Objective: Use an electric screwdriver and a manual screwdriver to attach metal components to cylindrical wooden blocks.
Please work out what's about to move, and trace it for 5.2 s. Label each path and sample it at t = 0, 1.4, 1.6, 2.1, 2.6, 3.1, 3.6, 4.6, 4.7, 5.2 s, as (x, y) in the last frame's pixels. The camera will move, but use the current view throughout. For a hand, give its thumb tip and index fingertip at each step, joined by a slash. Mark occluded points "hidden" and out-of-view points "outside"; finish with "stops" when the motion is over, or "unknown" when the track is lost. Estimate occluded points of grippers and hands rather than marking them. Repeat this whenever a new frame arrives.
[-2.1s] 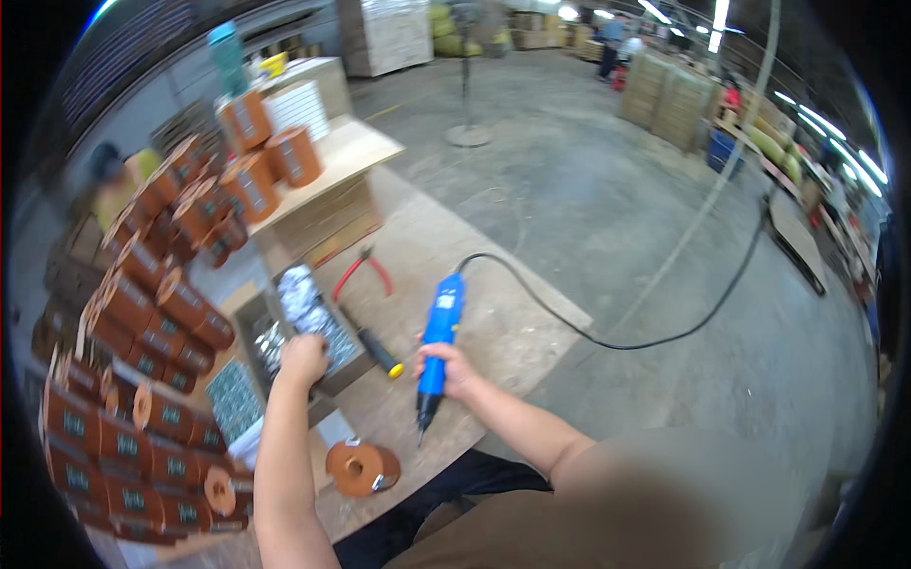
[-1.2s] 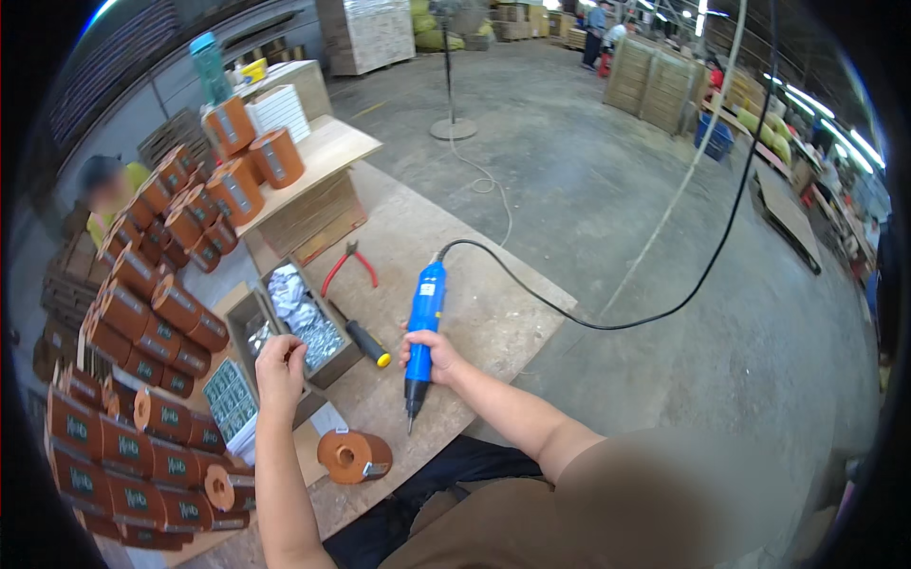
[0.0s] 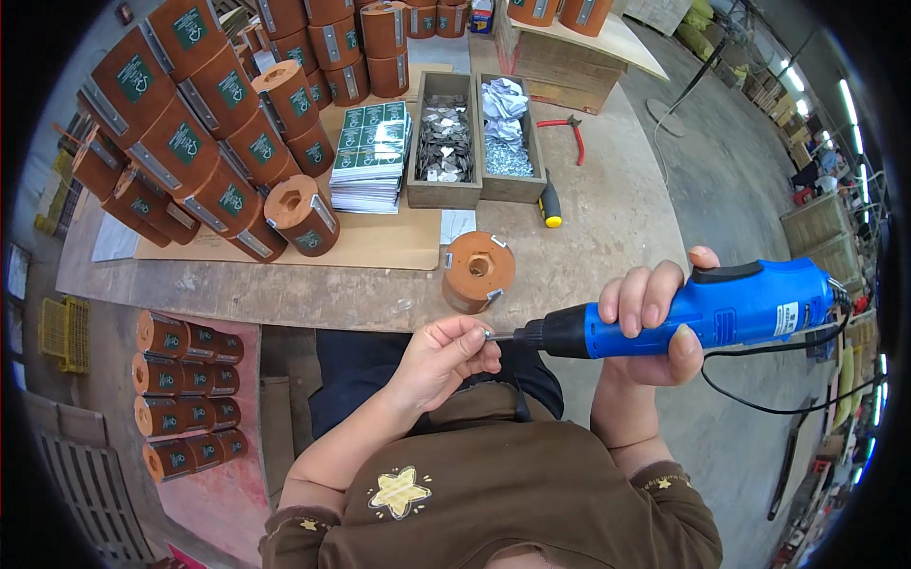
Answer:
blue electric screwdriver: (683, 314) (678, 326) (691, 316) (713, 323) (725, 333) (728, 336) (716, 336) (710, 324) stops
small silver screw: (491, 336) (503, 335) (522, 328) (536, 322) (555, 321) (562, 323) (545, 331) stops
left hand: (474, 329)/(486, 331) (495, 328)/(501, 335) (514, 324)/(517, 330) (448, 152)/(448, 151) (438, 169)/(443, 162) (447, 157)/(448, 152) (478, 274)/(481, 266) (483, 294)/(486, 280) (480, 284)/(486, 272) (487, 285)/(496, 278)
right hand: (690, 340)/(704, 235) (691, 355)/(723, 261) (722, 339)/(740, 251) (742, 347)/(762, 263) (748, 354)/(771, 275) (752, 354)/(771, 279) (743, 356)/(764, 275) (733, 340)/(748, 263) stops

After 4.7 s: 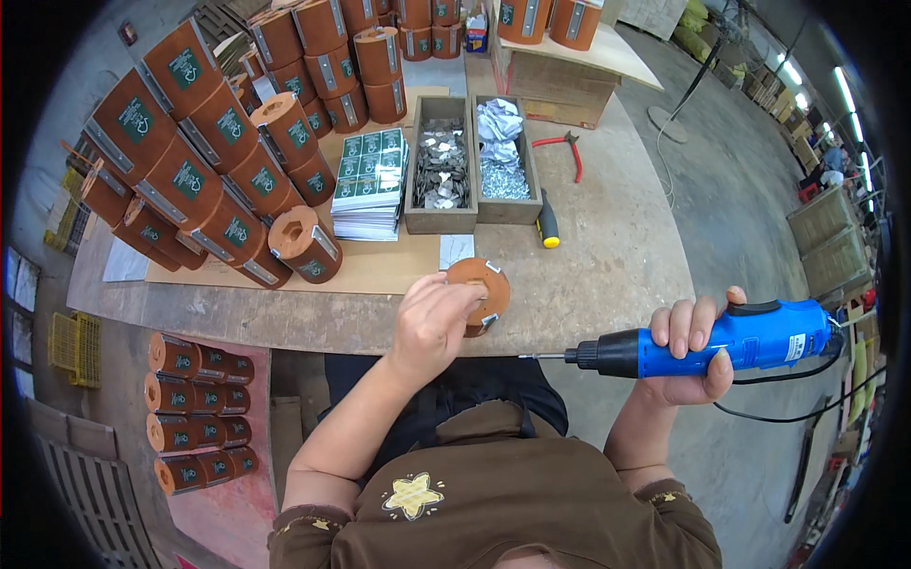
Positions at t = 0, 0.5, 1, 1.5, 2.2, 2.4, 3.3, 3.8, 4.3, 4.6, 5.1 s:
blue electric screwdriver: (700, 344) (705, 348) (699, 344) (694, 335) (679, 327) (670, 319) (625, 260) (616, 217) (613, 231) (615, 226) (609, 217)
small silver screw: (525, 357) (529, 360) (524, 358) (517, 355) (507, 346) (497, 341) hidden hidden hidden hidden hidden
left hand: (475, 310)/(480, 298) (483, 310)/(492, 303) (480, 312)/(480, 306) (488, 327)/(481, 302) stops
right hand: (724, 360)/(740, 280) (727, 362)/(741, 283) (724, 360)/(739, 276) (721, 352)/(732, 267) (705, 341)/(719, 255) (695, 334)/(708, 243) (549, 276)/(587, 185) (499, 263)/(525, 182) (494, 272)/(528, 195) (491, 272)/(520, 200) (492, 266)/(520, 202)

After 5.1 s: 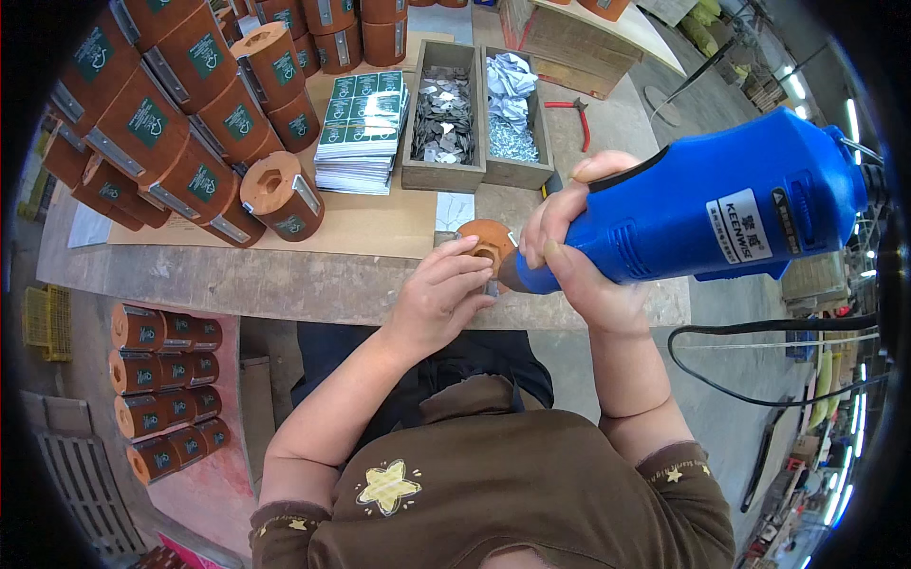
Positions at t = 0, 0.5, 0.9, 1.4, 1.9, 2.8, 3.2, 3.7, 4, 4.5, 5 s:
blue electric screwdriver: (676, 211) (710, 231) (706, 258) (710, 271) (718, 273) (682, 256) (645, 250) (629, 254) stops
small shiny metal plate: (491, 287) (488, 286) (488, 285) (486, 285) (484, 285) (483, 285) (484, 284) (484, 284) (483, 288) (479, 286) (471, 270)
left hand: (488, 300)/(487, 277) (482, 300)/(487, 274) (483, 298)/(486, 274) (483, 296)/(484, 273) (480, 298)/(485, 272) (477, 294)/(477, 283) (478, 296)/(476, 290) (476, 295)/(474, 286) (482, 298)/(485, 269) (471, 292)/(481, 277) (492, 296)/(485, 267)
right hand: (529, 243)/(576, 173) (544, 250)/(587, 161) (688, 251)/(694, 190) (679, 260)/(686, 206) (679, 260)/(685, 209) (640, 230)/(644, 212) (620, 222)/(621, 222) (611, 226)/(606, 231) stops

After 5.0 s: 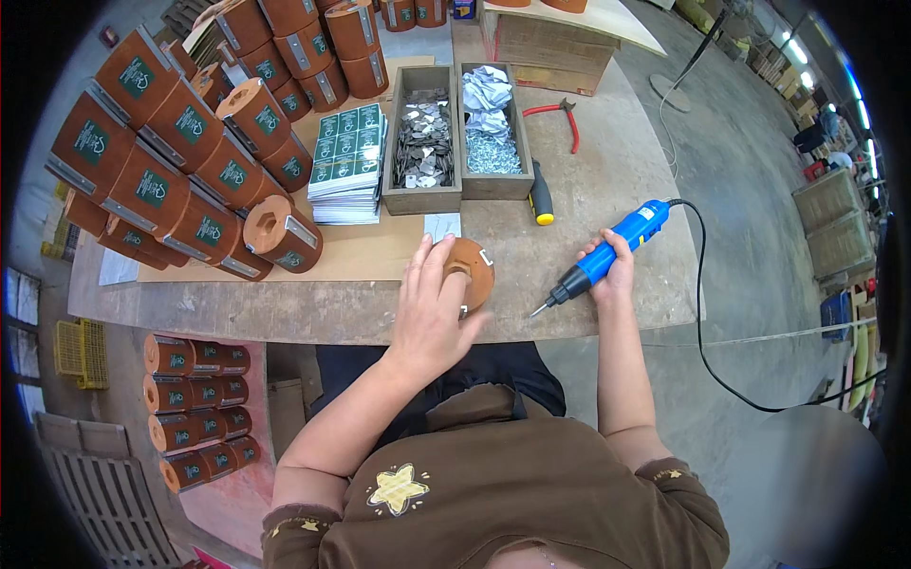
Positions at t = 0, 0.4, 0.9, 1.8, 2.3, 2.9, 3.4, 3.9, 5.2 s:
blue electric screwdriver: (608, 253) (612, 249) (612, 241) (597, 213) (567, 206) (549, 209) stops
black and yellow manual screwdriver: (541, 196) (541, 196) (541, 196) (541, 196) (541, 196) (541, 192) (648, 124) (553, 266) (518, 267)
small shiny metal plate: (449, 288) (441, 277) (430, 262) (435, 272) (437, 277) (437, 284) (477, 302) (477, 303) hidden
left hand: (476, 311)/(463, 284) (436, 290)/(454, 276) (423, 307)/(441, 225) (450, 313)/(434, 261) (459, 311)/(433, 267) (435, 311)/(442, 262) (483, 314)/(471, 289) (477, 313)/(473, 291) unknown
right hand: (608, 230)/(603, 233) (607, 233)/(603, 233) (607, 238)/(603, 232) (586, 213)/(602, 208) (570, 219)/(599, 201) (541, 210)/(546, 180) (702, 150)/(703, 134) (592, 205)/(620, 198) (557, 246)/(577, 222)

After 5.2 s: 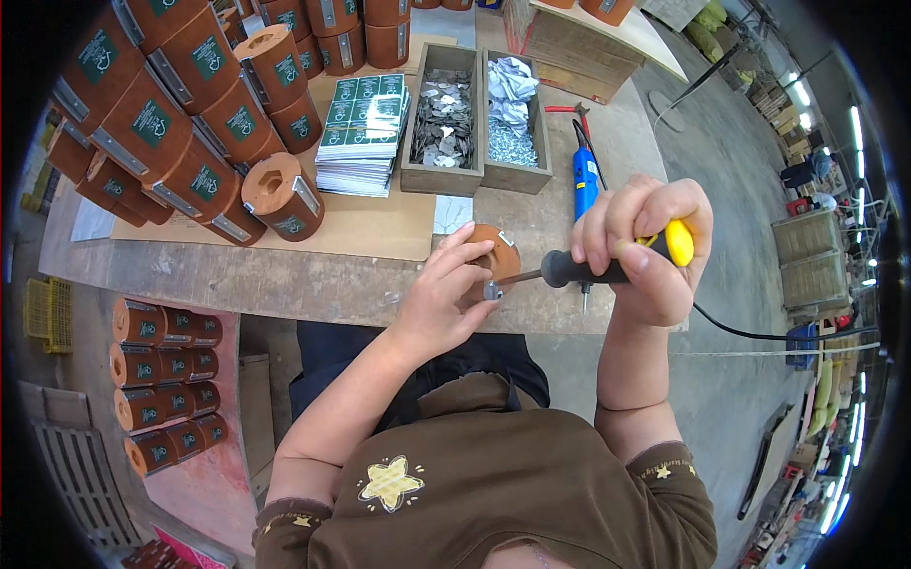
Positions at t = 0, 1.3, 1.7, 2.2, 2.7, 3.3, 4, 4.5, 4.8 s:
blue electric screwdriver: (587, 209) (587, 209) (587, 209) (587, 209) (587, 209) (587, 209) (599, 213) (634, 218) (627, 212)
black and yellow manual screwdriver: (601, 262) (570, 248) (589, 253) (647, 177) (575, 89) (565, 197) (548, 216) stops
brown cylindrical wooden block: hidden (483, 260) (484, 261) (482, 261) (469, 266) (462, 260) (457, 257) (473, 264) (473, 264)
small shiny metal plate: hidden (492, 291) (490, 291) (485, 288) hidden hidden hidden (442, 257) (442, 257)
right hand: (631, 247)/(649, 228) (530, 239)/(570, 214) (613, 247)/(638, 223) (652, 138)/(669, 145) (549, 69)/(561, 69) (547, 202)/(560, 187) (577, 219)/(604, 203) (599, 228)/(590, 204) (603, 223)/(584, 200)

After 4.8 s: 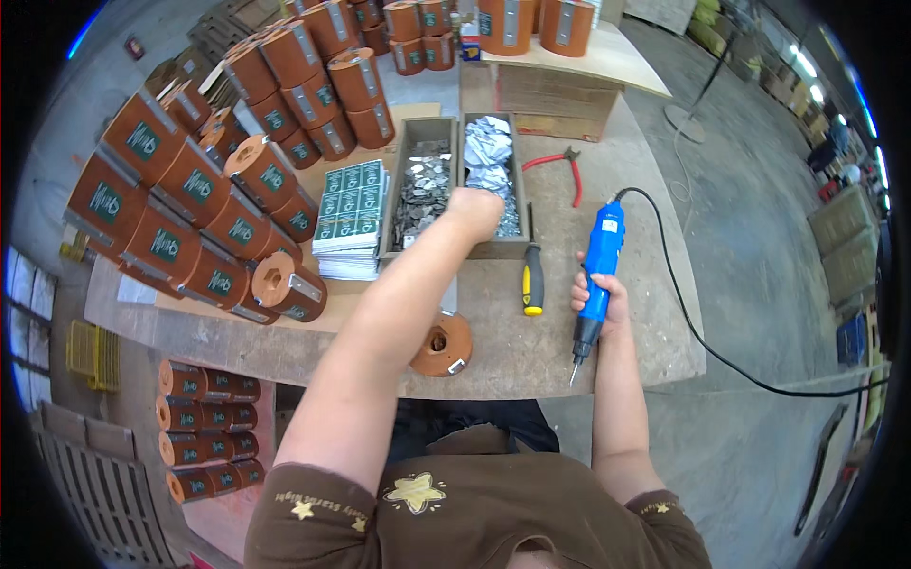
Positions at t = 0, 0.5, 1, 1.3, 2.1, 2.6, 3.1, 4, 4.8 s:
blue electric screwdriver: (598, 279) (607, 285) (603, 280) (621, 288) (568, 477) (565, 481) (603, 468) (482, 420) (570, 322)
brown cylindrical wooden block: (441, 343) (441, 343) (441, 343) (441, 343) (441, 343) (441, 343) (441, 343) (441, 343) (465, 334)
small silver screw: hidden hidden hidden hidden (440, 392) (447, 389) (459, 387) hidden (508, 319)
left hand: (491, 218)/(494, 215) (505, 221)/(506, 217) (502, 213)/(500, 208) (488, 251)/(486, 239) (438, 389)/(438, 374) (448, 389)/(448, 372) (453, 389)/(453, 384) (462, 386)/(463, 387) (504, 372)/(477, 324)
right hand: (604, 279)/(585, 256) (610, 280)/(594, 256) (607, 275)/(592, 252) (630, 281)/(610, 256) (596, 497)/(671, 363) (567, 486)/(635, 373) (597, 488)/(682, 374) (627, 396)/(632, 280) (711, 302)/(714, 229)

